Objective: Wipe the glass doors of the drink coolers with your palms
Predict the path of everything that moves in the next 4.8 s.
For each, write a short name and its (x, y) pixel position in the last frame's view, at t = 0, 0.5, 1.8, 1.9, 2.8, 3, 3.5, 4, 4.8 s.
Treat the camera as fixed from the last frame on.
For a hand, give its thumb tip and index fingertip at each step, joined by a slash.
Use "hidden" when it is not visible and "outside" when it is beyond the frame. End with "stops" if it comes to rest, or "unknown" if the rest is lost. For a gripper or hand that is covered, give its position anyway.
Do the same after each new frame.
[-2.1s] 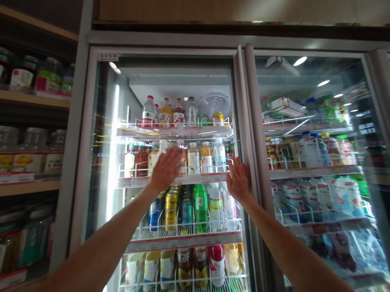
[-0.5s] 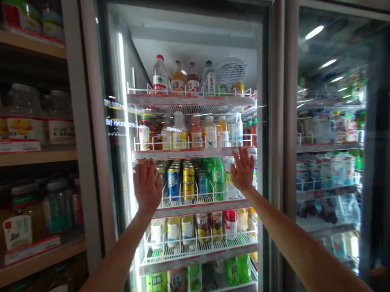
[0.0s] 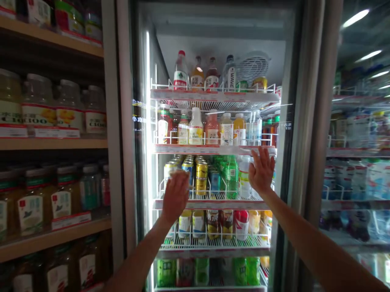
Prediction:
crumpled beige wiping tissue: (179, 174) (199, 196) (209, 159) (207, 155) (204, 133) (205, 133) (217, 155) (224, 163) hidden
left hand: (184, 189)/(187, 176) (193, 209)/(203, 200) (204, 171)/(215, 160) (203, 168)/(215, 159) (205, 150)/(213, 136) (209, 152)/(214, 137) (210, 166)/(222, 155) (220, 177)/(232, 166) (336, 138)/(350, 115)

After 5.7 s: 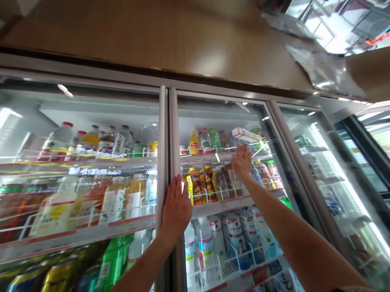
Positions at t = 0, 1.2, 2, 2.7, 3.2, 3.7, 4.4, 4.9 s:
crumpled beige wiping tissue: (243, 151) (253, 146) (241, 149) (221, 176) (223, 180) (203, 187) (132, 187) (127, 199)
left hand: (187, 197)/(190, 179) (203, 191)/(196, 175) (199, 200)/(199, 181) (206, 213)/(203, 196) (206, 222)/(203, 202) (186, 236)/(195, 214) (107, 255)/(96, 234) (63, 279)/(51, 257)
right hand: (229, 155)/(228, 146) (252, 158)/(248, 149) (236, 163)/(231, 153) (227, 191)/(221, 179) (230, 196)/(222, 186) (207, 206)/(198, 194) (137, 210)/(125, 195) (133, 228)/(117, 211)

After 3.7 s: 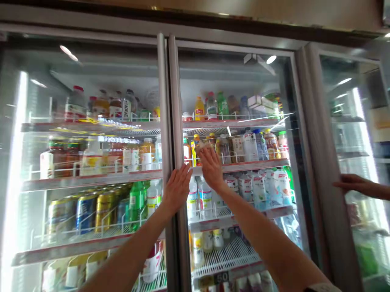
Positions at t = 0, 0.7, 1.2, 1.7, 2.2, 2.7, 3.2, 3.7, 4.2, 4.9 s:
crumpled beige wiping tissue: (203, 149) (139, 143) (137, 152) (136, 161) (127, 180) (197, 146) (239, 144) (258, 153) (255, 159) (248, 167)
left hand: (186, 183)/(194, 169) (129, 188)/(118, 174) (103, 197)/(92, 184) (103, 197)/(92, 184) (103, 202)/(97, 187) (180, 177)/(177, 161) (203, 171)/(199, 157) (206, 179)/(202, 164) (208, 187)/(207, 173) (205, 203)/(204, 190)
right hand: (205, 165)/(198, 154) (146, 161)/(135, 150) (144, 174)/(130, 161) (144, 178)/(130, 166) (133, 193)/(121, 185) (197, 161)/(189, 147) (238, 163)/(234, 151) (257, 168)/(255, 156) (255, 177)/(252, 165) (244, 183)/(241, 172)

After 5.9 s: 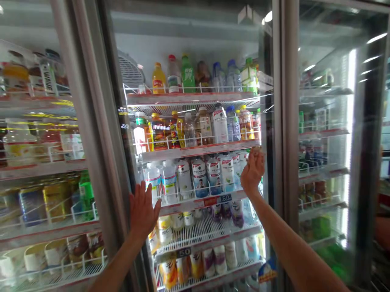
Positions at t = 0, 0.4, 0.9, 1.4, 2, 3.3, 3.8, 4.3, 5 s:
crumpled beige wiping tissue: (257, 153) (243, 160) (233, 159) (205, 170) (223, 171) (261, 167) (232, 183) (174, 170) (239, 193)
left hand: (158, 199)/(149, 185) (159, 200)/(149, 186) (158, 203)/(150, 189) (151, 222)/(144, 206) (153, 225)/(144, 210) (157, 223)/(148, 208) (154, 233)/(149, 216) (147, 237)/(144, 218) (174, 218)/(177, 200)
right hand: (240, 167)/(242, 153) (239, 174)/(236, 160) (224, 175)/(221, 161) (197, 189)/(193, 175) (211, 189)/(210, 174) (246, 180)/(248, 166) (221, 197)/(219, 184) (176, 197)/(166, 188) (242, 203)/(234, 189)

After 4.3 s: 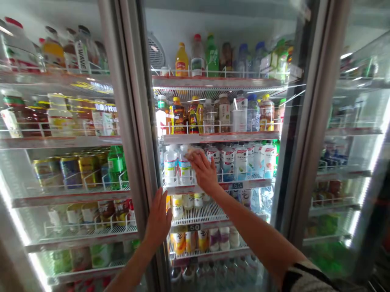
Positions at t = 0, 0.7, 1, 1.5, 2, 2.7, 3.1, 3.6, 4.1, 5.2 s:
crumpled beige wiping tissue: (193, 152) (253, 181) (285, 141) (286, 125) (229, 115) (260, 77) (192, 83) (162, 121) (200, 81) (232, 65)
left hand: (169, 207)/(167, 191) (192, 194)/(196, 179) (189, 180)/(188, 165) (183, 157)/(178, 144) (174, 136)/(169, 123) (173, 123)/(169, 108) (171, 122)/(167, 107) (157, 122)/(156, 103) (176, 109)/(175, 94) (176, 101)/(171, 90)
right hand: (194, 177)/(186, 167) (255, 189)/(248, 176) (278, 160)/(278, 147) (271, 143)/(272, 129) (233, 132)/(226, 119) (247, 99)/(244, 85) (201, 98)/(189, 85) (170, 128)/(156, 126) (214, 95)/(201, 83) (235, 86)/(227, 74)

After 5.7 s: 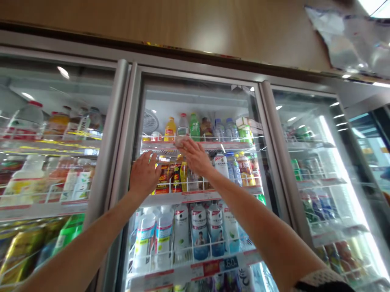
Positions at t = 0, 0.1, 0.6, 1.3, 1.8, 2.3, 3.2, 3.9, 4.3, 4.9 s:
crumpled beige wiping tissue: (182, 142) (213, 134) (188, 151) (182, 163) (200, 180) (196, 172) (208, 145) (210, 140) (155, 155) (166, 168)
left hand: (159, 165)/(157, 154) (160, 166)/(158, 155) (157, 177)/(158, 164) (154, 200)/(157, 185) (170, 207)/(173, 191) (205, 190)/(202, 175) (213, 156)/(212, 147) (219, 156)/(219, 145) (175, 163)/(170, 151) (174, 184)/(174, 170)
right hand: (191, 156)/(182, 147) (213, 148)/(208, 139) (193, 165)/(183, 157) (191, 182)/(179, 173) (210, 195)/(198, 187) (203, 201)/(202, 179) (252, 180)/(255, 166) (258, 180)/(264, 166) (250, 183)/(254, 169) (241, 189)/(245, 176)

